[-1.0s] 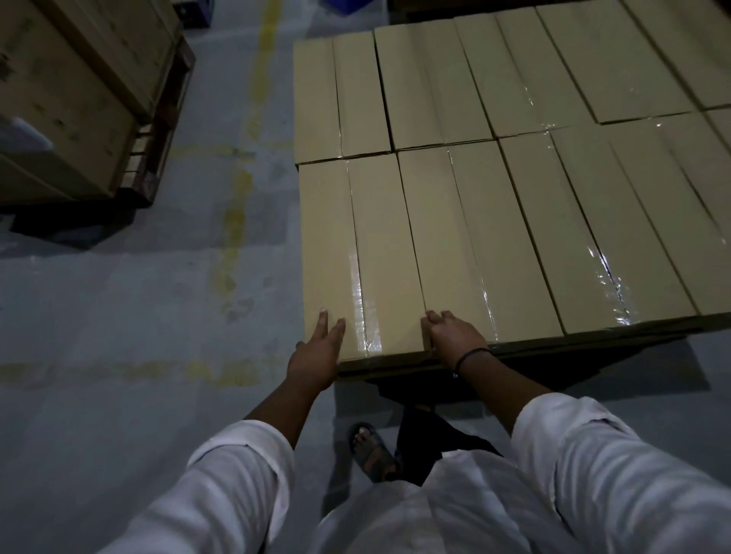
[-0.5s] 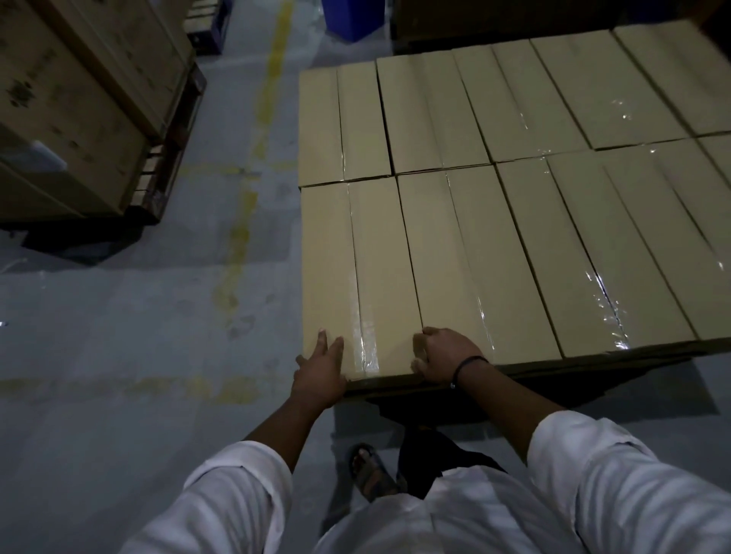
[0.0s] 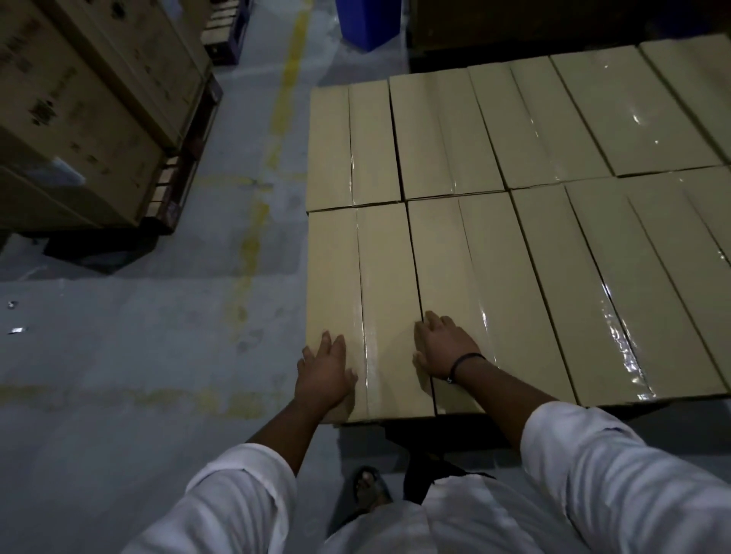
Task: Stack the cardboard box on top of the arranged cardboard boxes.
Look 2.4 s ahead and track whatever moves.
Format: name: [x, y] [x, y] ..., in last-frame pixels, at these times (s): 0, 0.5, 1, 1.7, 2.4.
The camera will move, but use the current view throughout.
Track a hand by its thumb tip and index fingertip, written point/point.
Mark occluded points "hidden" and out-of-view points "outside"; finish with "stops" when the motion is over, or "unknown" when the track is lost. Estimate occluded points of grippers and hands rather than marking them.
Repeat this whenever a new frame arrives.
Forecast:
left hand: [352, 368]/[338, 335] [345, 295]/[331, 267] [328, 245]/[319, 217] [331, 242]/[318, 205] [337, 259]/[334, 232]
right hand: [417, 353]/[422, 325] [397, 276]/[406, 246] [382, 240]/[396, 201] [381, 242]/[399, 195] [386, 255]/[402, 224]

